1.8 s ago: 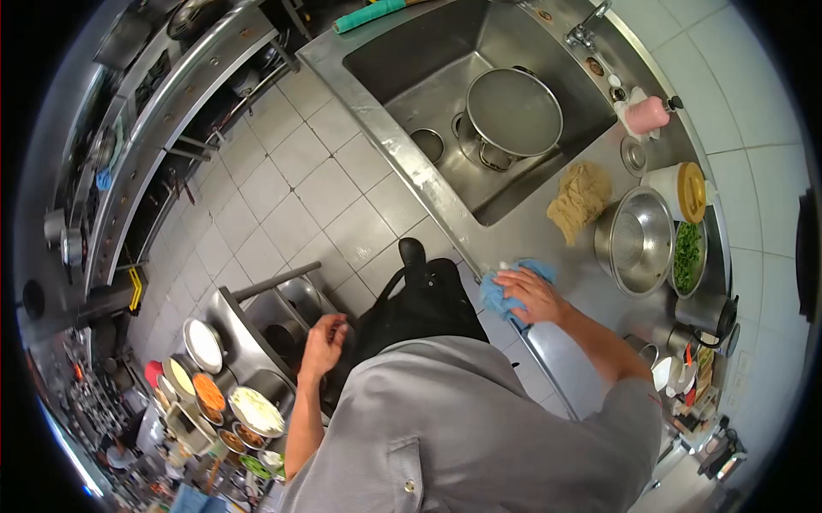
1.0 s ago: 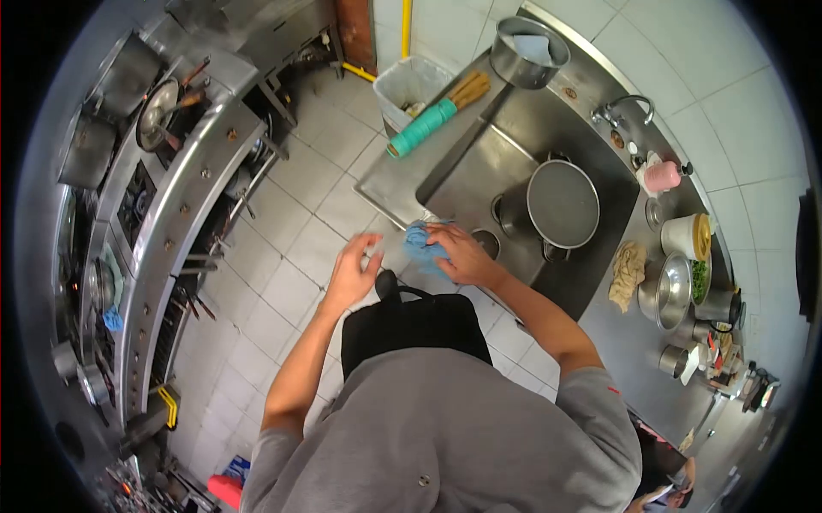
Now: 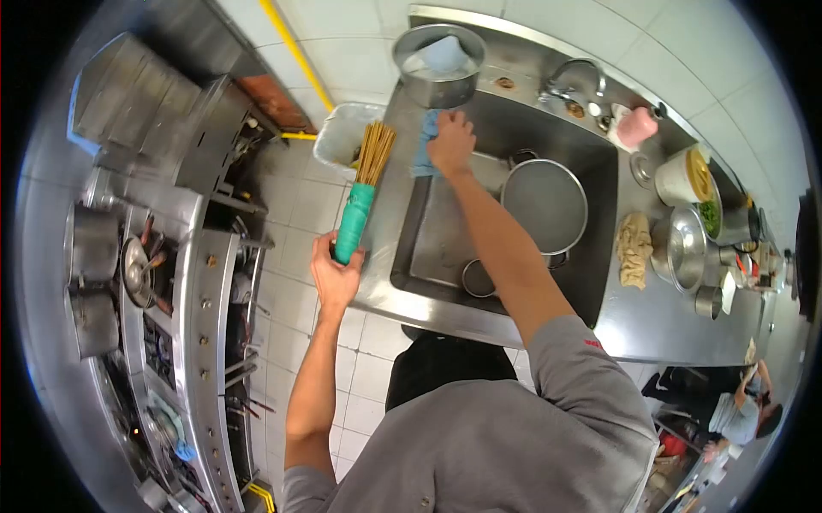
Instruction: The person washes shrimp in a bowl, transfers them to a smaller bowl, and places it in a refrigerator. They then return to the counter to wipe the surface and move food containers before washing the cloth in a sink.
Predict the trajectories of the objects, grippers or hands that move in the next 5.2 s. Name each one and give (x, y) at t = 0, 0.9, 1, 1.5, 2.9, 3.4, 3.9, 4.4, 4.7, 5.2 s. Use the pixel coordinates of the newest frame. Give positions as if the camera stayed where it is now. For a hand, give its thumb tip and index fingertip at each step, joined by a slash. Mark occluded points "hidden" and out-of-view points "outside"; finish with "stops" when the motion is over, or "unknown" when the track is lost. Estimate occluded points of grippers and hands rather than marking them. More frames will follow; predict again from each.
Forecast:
blue cloth: (429, 141) (548, 208) (548, 215) (556, 190) (551, 177) (559, 173) (569, 155) (558, 157) (559, 163) (575, 154)
bamboo brush with green handle: (362, 194) (382, 187) stops
left hand: (356, 249)/(340, 236) (581, 121)/(581, 96) (582, 114)/(579, 92) (529, 183)/(528, 175) (540, 139)/(546, 145) (554, 131)/(560, 137) (576, 137)/(576, 125) (536, 134)/(546, 139) (550, 127)/(562, 138) (587, 132)/(587, 129)
right hand: (437, 140)/(444, 123) (558, 218)/(564, 215) (560, 223)/(567, 217) (577, 167)/(576, 168) (564, 156)/(563, 162) (570, 133)/(568, 142) (580, 141)/(578, 123) (570, 128)/(576, 138) (576, 139)/(577, 146) (586, 138)/(575, 136)

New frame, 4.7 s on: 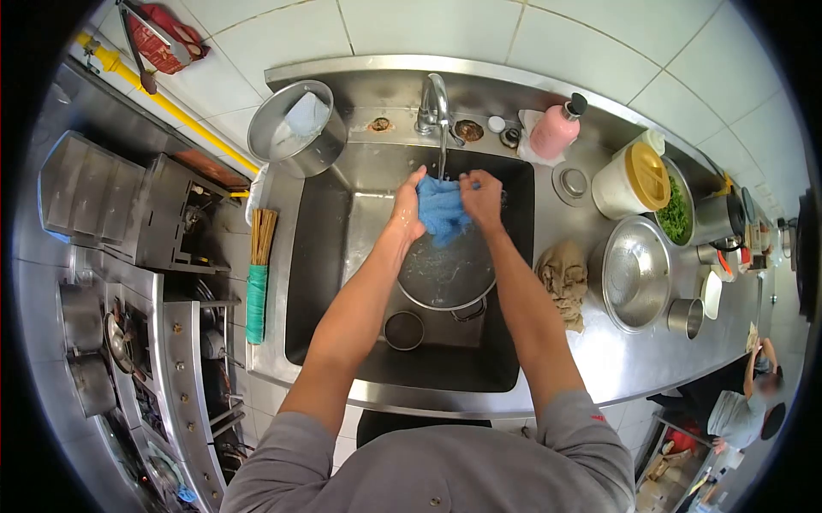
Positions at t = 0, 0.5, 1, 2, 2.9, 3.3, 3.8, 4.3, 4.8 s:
blue cloth: (442, 209) (447, 200) (440, 180) (449, 207) (439, 189) (436, 196) (439, 209) (451, 209) (455, 191)
left hand: (424, 168)/(442, 176) (456, 169)/(460, 164) (429, 159)/(444, 164) (447, 167)/(456, 176) (422, 166)/(436, 172) (420, 171)/(436, 172) (424, 170)/(441, 181) (442, 172)/(452, 178) (437, 212)/(445, 197)
right hand: (459, 174)/(463, 182) (459, 175)/(451, 174) (436, 162)/(438, 167) (452, 165)/(460, 159) (421, 163)/(432, 179) (419, 174)/(429, 181) (438, 173)/(441, 176) (446, 167)/(461, 156) (458, 144)/(466, 144)

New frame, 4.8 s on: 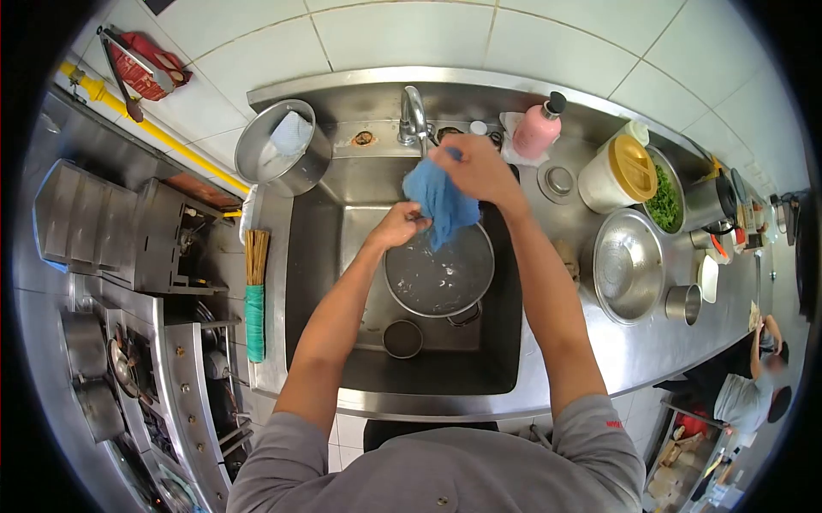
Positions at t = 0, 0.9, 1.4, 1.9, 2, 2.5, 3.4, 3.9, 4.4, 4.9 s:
blue cloth: (439, 200) (419, 216) (429, 213) (423, 203) (425, 210) (428, 232) (440, 193) (417, 203) (416, 177) (409, 178)
left hand: (425, 221)/(432, 206) (408, 182)/(423, 191) (405, 207)/(411, 190) (404, 171)/(424, 175) (411, 169)/(426, 175) (411, 205)/(414, 216) (436, 178)/(438, 190) (396, 187)/(392, 198) (395, 160)/(416, 158) (403, 140)/(426, 151)
right hand: (438, 155)/(446, 153) (409, 183)/(415, 189) (449, 190)/(445, 185) (410, 164)/(423, 175) (431, 170)/(440, 181) (427, 213)/(427, 214) (441, 193)/(439, 196) (428, 187)/(435, 183) (432, 149)/(432, 151) (411, 150)/(424, 166)

